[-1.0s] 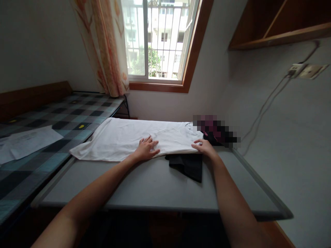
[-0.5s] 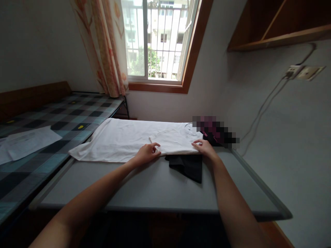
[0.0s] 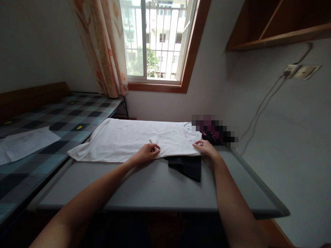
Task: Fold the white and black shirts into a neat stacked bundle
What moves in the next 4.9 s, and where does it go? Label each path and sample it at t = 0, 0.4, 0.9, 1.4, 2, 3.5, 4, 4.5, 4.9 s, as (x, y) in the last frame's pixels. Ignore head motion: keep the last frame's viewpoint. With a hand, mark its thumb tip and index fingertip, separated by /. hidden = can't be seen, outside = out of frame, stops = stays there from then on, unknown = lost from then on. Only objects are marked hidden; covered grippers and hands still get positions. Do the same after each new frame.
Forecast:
left hand: (160, 151)/(160, 152) (156, 147)/(155, 140) (156, 147)/(154, 140) (155, 148)/(155, 141) (155, 151)/(158, 142) (87, 133)/(81, 134) unknown
right hand: (192, 145)/(194, 145) (190, 145)/(190, 143) (190, 144)/(189, 144) (188, 140)/(187, 137) (177, 146)/(176, 142) (176, 147)/(176, 142) (183, 150)/(180, 146) unknown

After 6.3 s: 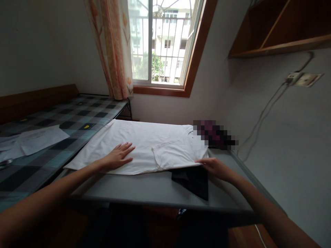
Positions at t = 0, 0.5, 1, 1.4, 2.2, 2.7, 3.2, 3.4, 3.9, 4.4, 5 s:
white T-shirt: (145, 147) (144, 147) (145, 147) (144, 147) (147, 135) (148, 134) (148, 135) (149, 136) (150, 140) stops
plain black T-shirt: (190, 179) (191, 177) (191, 177) (191, 177) (191, 177) (191, 177) (191, 177) (163, 159) (162, 169) stops
left hand: (131, 160)/(135, 149) (73, 157)/(86, 150) unknown
right hand: (202, 165)/(194, 164) (201, 156)/(200, 157) (202, 157)/(201, 157) (202, 157)/(201, 158) (194, 135)/(195, 136) (186, 142)/(185, 139) (181, 149)/(181, 140) (182, 152)/(182, 142) (184, 161)/(184, 150) stops

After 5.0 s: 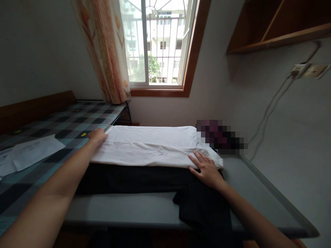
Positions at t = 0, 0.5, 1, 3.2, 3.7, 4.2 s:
left hand: (108, 137)/(104, 135) (111, 136)/(108, 134) (115, 127)/(113, 126) (86, 149)/(82, 152) (86, 150)/(84, 148) (132, 164)/(135, 155)
right hand: (190, 167)/(188, 155) (190, 167)/(188, 155) (191, 167)/(188, 155) (202, 146)/(202, 145) (199, 148)/(199, 147) (185, 154)/(185, 148)

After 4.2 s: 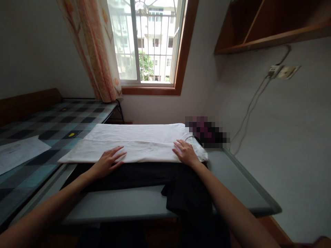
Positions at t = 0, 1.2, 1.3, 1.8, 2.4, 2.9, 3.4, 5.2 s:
white T-shirt: (138, 143) (137, 149) (138, 150) (138, 150) (138, 149) (138, 148) (138, 149) (140, 152)
left hand: (122, 162)/(126, 153) (121, 158)/(122, 150) (111, 151)/(113, 146) (97, 147)/(94, 148) (107, 156)/(111, 150) (98, 158)/(99, 149) (102, 153)/(101, 148) (137, 143)/(138, 143)
right hand: (174, 149)/(174, 144) (190, 150)/(188, 149) (193, 150)/(192, 150) (193, 150)/(193, 151) (186, 149)/(185, 147) (180, 159)/(179, 150) (180, 159)/(178, 150) (173, 124)/(175, 123)

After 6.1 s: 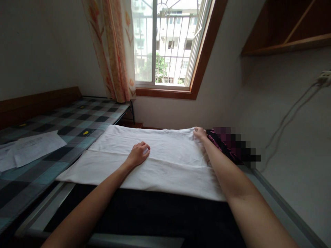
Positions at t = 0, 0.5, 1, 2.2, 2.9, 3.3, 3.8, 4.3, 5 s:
left hand: (149, 151)/(150, 151) (149, 151)/(150, 150) (149, 151)/(150, 150) (149, 151)/(150, 150) (149, 147)/(150, 146) (162, 137)/(161, 132) (170, 134)/(169, 132) (167, 135)/(168, 131) (166, 138)/(167, 135)
right hand: (192, 131)/(192, 129) (185, 134)/(189, 130) (181, 129)/(183, 127) unknown

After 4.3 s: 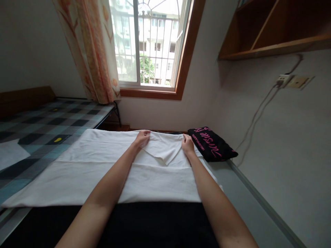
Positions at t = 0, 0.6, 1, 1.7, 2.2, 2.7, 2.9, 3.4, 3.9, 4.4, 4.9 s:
left hand: (151, 137)/(152, 132) (151, 140)/(152, 137) (153, 140)/(153, 136) (150, 144)/(151, 134) (144, 135)/(144, 132) (136, 133)/(138, 129) (132, 133)/(135, 129) (126, 132)/(125, 132) (112, 130)/(112, 132) (109, 137)/(106, 138) (89, 136)/(89, 136)
right hand: (184, 139)/(182, 133) (183, 141)/(180, 135) (182, 141)/(182, 134) (178, 140)/(178, 141) (169, 162)/(170, 162) (165, 147)/(166, 150) stops

